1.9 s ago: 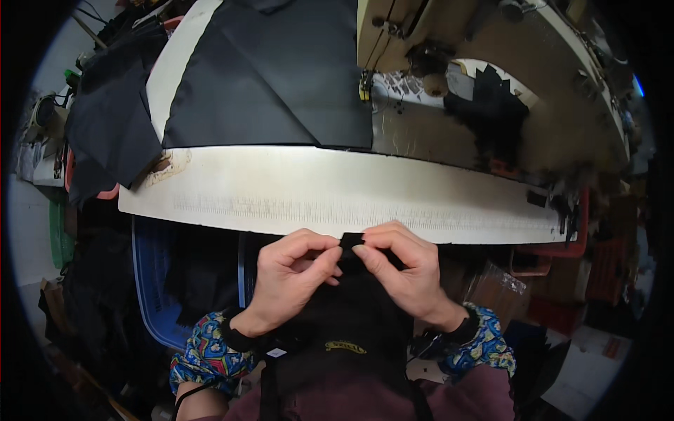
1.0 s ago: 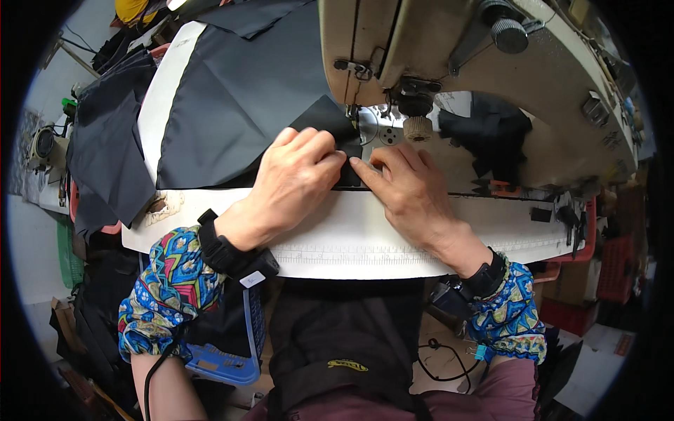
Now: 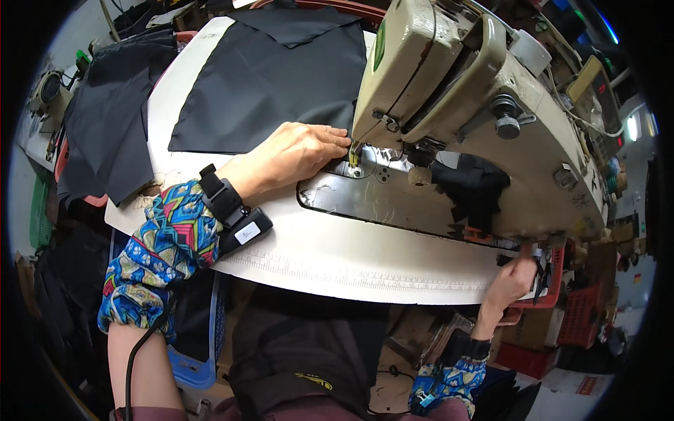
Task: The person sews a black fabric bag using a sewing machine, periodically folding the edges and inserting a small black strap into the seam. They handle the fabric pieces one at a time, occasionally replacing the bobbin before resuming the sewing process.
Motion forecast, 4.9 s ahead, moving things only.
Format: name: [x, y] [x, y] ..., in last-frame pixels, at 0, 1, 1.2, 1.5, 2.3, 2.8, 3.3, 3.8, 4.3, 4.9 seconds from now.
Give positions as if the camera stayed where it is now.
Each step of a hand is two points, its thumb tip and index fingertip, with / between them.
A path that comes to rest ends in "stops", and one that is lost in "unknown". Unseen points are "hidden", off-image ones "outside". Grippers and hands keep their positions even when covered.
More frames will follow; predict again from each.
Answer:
black fabric bag: [272, 89] [286, 47] [281, 52] stops
black hemmed fabric panel: [111, 137] [111, 137] [91, 147] [159, 170] [235, 248] [238, 244] [228, 220] [230, 198] stops
black hemmed fabric panel: hidden hidden hidden [100, 115] [100, 115] [100, 115] [94, 134] [94, 127] [87, 151] [106, 139]
left hand: [328, 156]/[345, 149] [300, 115]/[317, 88] [154, 132]/[137, 112] [251, 250]/[237, 224] [153, 258]/[156, 246] [169, 274]/[164, 279] [133, 149]/[132, 152] [138, 121]/[137, 126] [139, 134]/[137, 146] [36, 116]/[54, 105]
right hand: [520, 262]/[527, 243] [495, 269]/[498, 251] [489, 262]/[491, 248] [344, 258]/[329, 243] [252, 251]/[247, 221] [278, 214]/[275, 187] [287, 220]/[280, 193] [281, 219]/[275, 192] stops

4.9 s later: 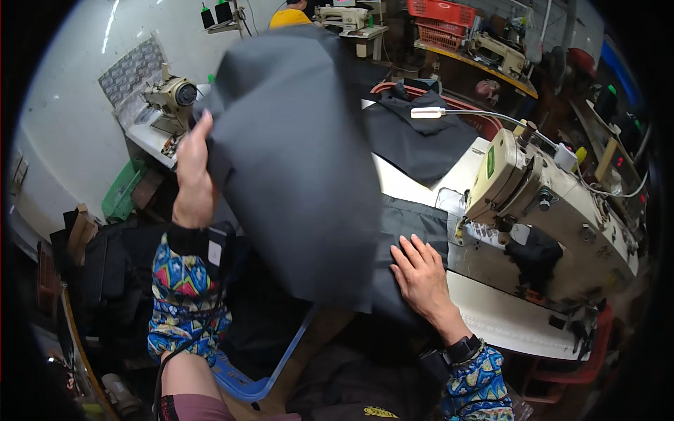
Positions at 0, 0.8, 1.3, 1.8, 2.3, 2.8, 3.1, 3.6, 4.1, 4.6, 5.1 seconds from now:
black hemmed fabric panel: [405, 247] [405, 247] [405, 247] [442, 285] hidden hidden hidden hidden hidden hidden hidden
black hemmed fabric panel: [295, 168] [345, 249] [357, 259] [387, 277] [395, 270] [386, 265] [387, 255] [387, 244] [381, 245] [382, 272] [370, 296]
left hand: [214, 113]/[231, 114] [337, 303]/[344, 291] [406, 227]/[409, 218] [434, 251]/[436, 245] [436, 255]/[437, 249] [441, 245]/[439, 237] [448, 228]/[443, 224] [433, 268]/[450, 253] [429, 262]/[450, 250] [361, 387]/[383, 353] [336, 396]/[353, 391]
right hand: [393, 269]/[395, 249] [395, 299]/[399, 282] [383, 323]/[383, 299] [397, 346]/[391, 332] [441, 307]/[442, 284] [453, 293]/[446, 273] [466, 277]/[454, 252] [574, 314]/[583, 295] [557, 332]/[563, 316] [378, 369]/[373, 367] [377, 379]/[372, 384]

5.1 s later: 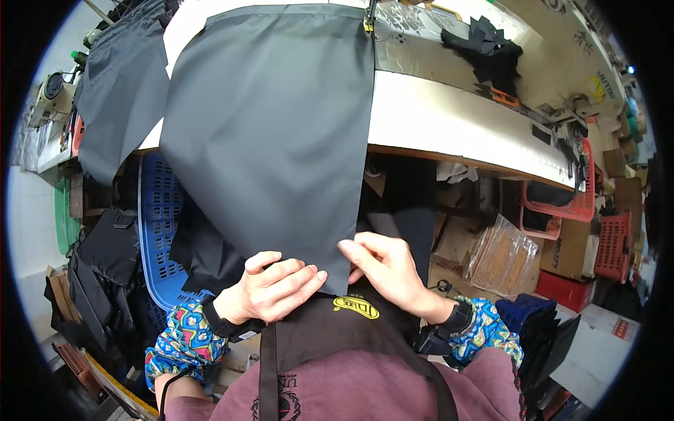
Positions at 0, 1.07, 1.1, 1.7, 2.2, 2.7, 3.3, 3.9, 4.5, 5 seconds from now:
black hemmed fabric panel: [274, 137] [279, 74] [279, 71] [280, 38] [281, 18] stops
small black strap: hidden hidden hidden hidden hidden [377, 129] [371, 158] [346, 131] [346, 108] [348, 110]
left hand: [305, 287]/[320, 273] [359, 123]/[362, 93] [361, 121]/[364, 91] [330, 153]/[351, 118] [335, 79]/[354, 70] [340, 152]/[340, 144] [352, 163]/[360, 164] [328, 138]/[331, 137] [331, 111]/[332, 108] [331, 112]/[331, 112]
right hand: [340, 247]/[340, 255] [370, 217]/[362, 206] [370, 212]/[362, 201] [379, 133]/[369, 118] [442, 63]/[449, 47] [381, 165]/[378, 141] [376, 170]/[383, 168] [378, 73]/[376, 62] [376, 83]/[371, 71] [366, 81]/[359, 70]

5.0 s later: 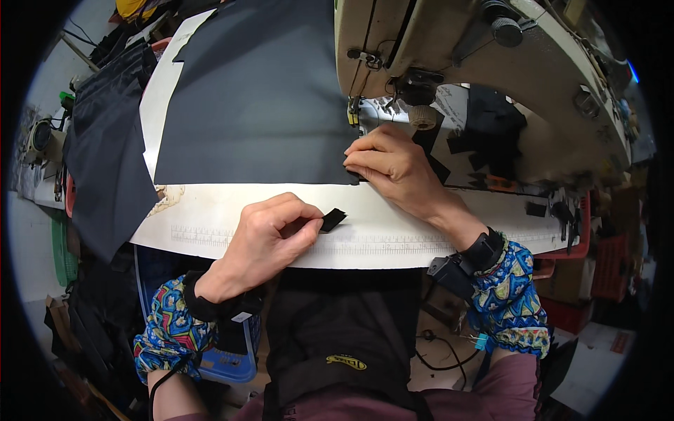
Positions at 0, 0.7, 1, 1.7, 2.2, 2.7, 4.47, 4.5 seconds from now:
black hemmed fabric panel: [258, 100] [258, 92] [255, 91] [253, 102] [256, 71] [253, 63] [239, 197] [240, 198]
small black strap: [333, 219] [341, 203] hidden hidden hidden hidden hidden hidden
left hand: [315, 224]/[316, 221] [322, 208]/[324, 198] [321, 164]/[333, 151] [318, 183]/[340, 169] [328, 134]/[343, 121] [334, 119]/[346, 107] [221, 212]/[217, 181] [261, 189]/[262, 157]
right hand: [352, 177]/[345, 166] [353, 146]/[352, 144] [382, 165]/[371, 152] [389, 176]/[365, 160] [563, 204]/[569, 181] [557, 207]/[562, 186] [285, 278]/[271, 251] [286, 285]/[271, 259]

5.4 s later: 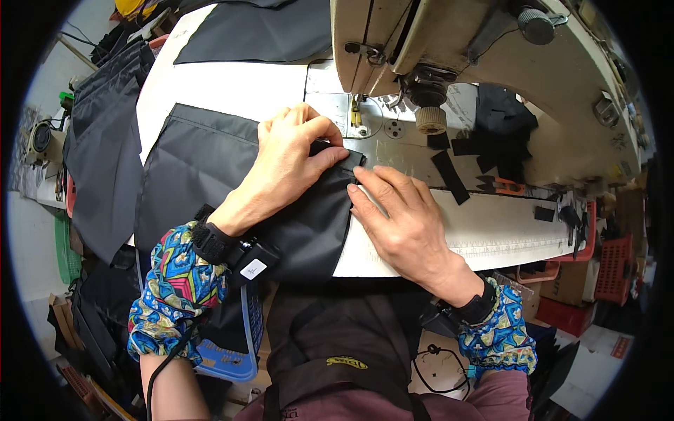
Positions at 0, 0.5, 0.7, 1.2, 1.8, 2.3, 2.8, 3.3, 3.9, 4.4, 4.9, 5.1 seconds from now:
black hemmed fabric panel: [247, 200] [255, 184] [250, 187] [250, 182] [261, 185] [263, 242] [259, 214] [254, 179] [259, 150] stops
left hand: [338, 157]/[332, 147] [342, 111]/[334, 103] [329, 105]/[327, 92] [337, 174]/[360, 151] [331, 319]/[335, 268] [301, 374]/[314, 369] [337, 279]/[342, 252] [344, 219]/[349, 192] [337, 373]/[348, 358] [269, 260]/[267, 258] [278, 250]/[277, 249] [275, 248]/[274, 247]
right hand: [364, 212]/[358, 188] [369, 169]/[363, 144] [394, 166]/[376, 142] [547, 220]/[551, 200] [325, 301]/[331, 300] [351, 355]/[345, 349] [344, 363]/[332, 357] [354, 320]/[342, 313] [646, 195]/[647, 181] [621, 184]/[614, 175] [642, 188]/[639, 181] [633, 194]/[634, 185]

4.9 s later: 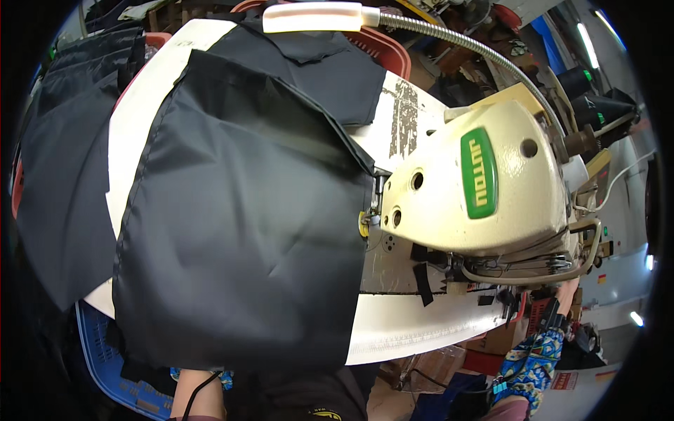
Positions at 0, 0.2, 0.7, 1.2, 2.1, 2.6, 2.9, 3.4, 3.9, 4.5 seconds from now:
empty metal bobbin: hidden hidden hidden hidden [343, 387] [416, 367] [473, 323] [584, 220] [578, 220] [571, 221]
metal bobbin case: hidden hidden hidden hidden [339, 387] [411, 367] hidden hidden hidden hidden
left hand: [219, 302]/[217, 300] [216, 300]/[214, 298] [219, 297]/[219, 295] [221, 306]/[222, 304] [324, 385]/[348, 381] [405, 346]/[415, 346] [468, 322]/[465, 321] [573, 222]/[581, 206] [557, 211]/[563, 209] [463, 325]/[497, 307]
right hand: [575, 261]/[572, 255] [565, 268]/[567, 259] [572, 274]/[572, 269] [577, 271]/[574, 267] [357, 379]/[335, 367] [421, 362]/[434, 345] [509, 314]/[528, 296] [601, 215]/[588, 203] [563, 278]/[558, 267] [573, 273]/[577, 268]

